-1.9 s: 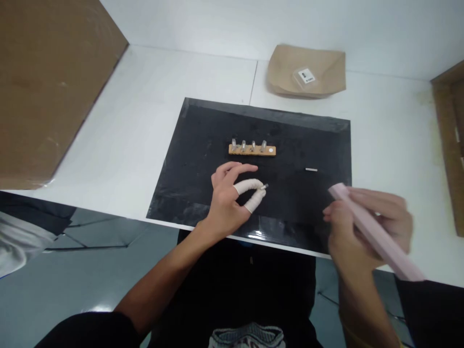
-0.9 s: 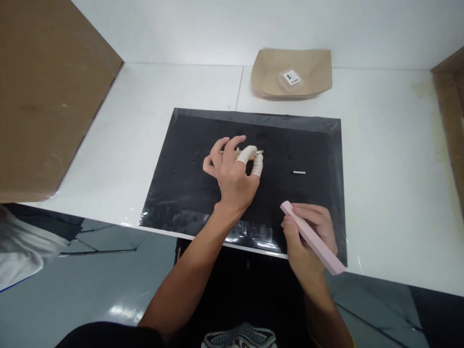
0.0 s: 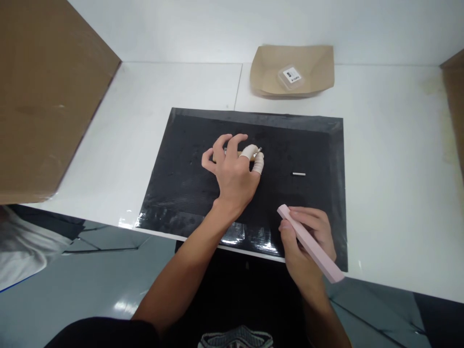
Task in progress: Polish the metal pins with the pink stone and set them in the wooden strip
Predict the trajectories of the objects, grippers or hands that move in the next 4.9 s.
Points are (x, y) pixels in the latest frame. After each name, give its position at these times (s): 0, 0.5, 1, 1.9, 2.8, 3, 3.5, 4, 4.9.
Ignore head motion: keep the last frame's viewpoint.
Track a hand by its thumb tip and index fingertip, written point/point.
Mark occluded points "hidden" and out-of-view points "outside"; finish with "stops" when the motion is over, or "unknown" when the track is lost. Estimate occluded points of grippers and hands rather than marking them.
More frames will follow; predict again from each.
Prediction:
pink polishing stone: (310, 244) (308, 241) (306, 240) (304, 241) (303, 241) (303, 240) (315, 237) (274, 208) (276, 177)
left hand: (252, 151)/(255, 154) (251, 152)/(253, 155) (254, 156)/(253, 151) (255, 156)/(257, 155) (244, 162)/(251, 144) (220, 167)/(221, 135) (225, 170)/(222, 142) (227, 171)/(222, 136) (227, 168)/(218, 127)
right hand: (285, 219)/(289, 218) (284, 219)/(286, 217) (283, 219)/(285, 217) (281, 219)/(282, 217) (281, 220)/(282, 217) (281, 220)/(282, 216) (287, 218)/(289, 214) (253, 211)/(252, 200) (267, 197)/(268, 166)

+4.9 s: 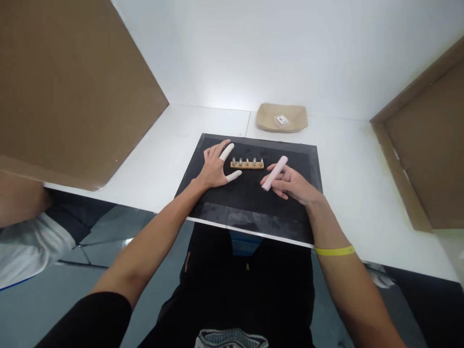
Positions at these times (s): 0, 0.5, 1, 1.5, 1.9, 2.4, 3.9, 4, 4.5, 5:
pink polishing stone: (275, 173) (293, 156) (302, 158) (318, 157) (311, 161) (301, 153) (295, 149) stops
left hand: (239, 173)/(236, 145) (239, 170)/(235, 144) (240, 173)/(239, 150) (240, 173)/(242, 156) (243, 171)/(243, 156) (242, 174)/(245, 152) (255, 169)/(254, 163) (255, 169)/(253, 164) (257, 169)/(253, 162) (256, 165)/(254, 160)
right hand: (270, 182)/(269, 169) (285, 163)/(286, 152) (289, 162)/(295, 156) (304, 157)/(308, 155) (298, 159)/(302, 157) (289, 155)/(292, 152) (284, 152)/(286, 150) stops

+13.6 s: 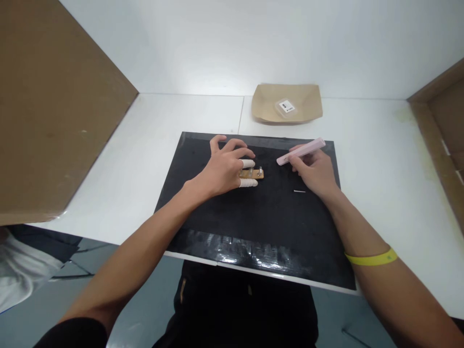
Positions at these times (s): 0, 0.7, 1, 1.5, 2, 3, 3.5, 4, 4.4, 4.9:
left hand: (251, 175)/(251, 172) (256, 175)/(251, 171) (257, 178)/(252, 169) (257, 179)/(251, 170) (255, 176)/(252, 171) (253, 178)/(251, 170) (253, 176)/(251, 173) (254, 179)/(252, 169) (251, 186)/(248, 157) (224, 185)/(220, 166)

